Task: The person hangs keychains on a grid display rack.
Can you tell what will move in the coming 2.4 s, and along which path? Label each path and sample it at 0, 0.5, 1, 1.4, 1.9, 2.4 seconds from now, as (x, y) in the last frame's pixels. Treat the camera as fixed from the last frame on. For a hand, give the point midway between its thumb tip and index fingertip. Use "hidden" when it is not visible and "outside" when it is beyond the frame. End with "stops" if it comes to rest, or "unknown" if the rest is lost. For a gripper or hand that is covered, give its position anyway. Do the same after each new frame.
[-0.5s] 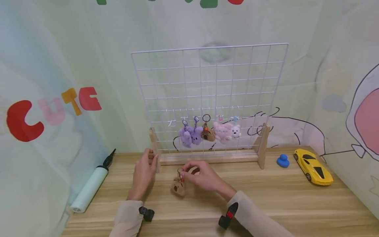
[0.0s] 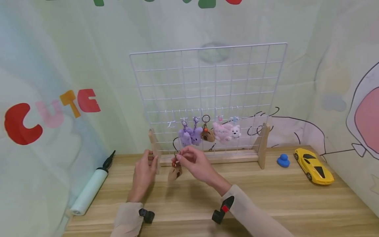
brown capybara plush keychain: (175, 172) (173, 157) (167, 149) (167, 148) (172, 142) (172, 142)
right hand: (171, 157) (165, 141) (163, 132) (164, 132) (186, 142) (247, 145)

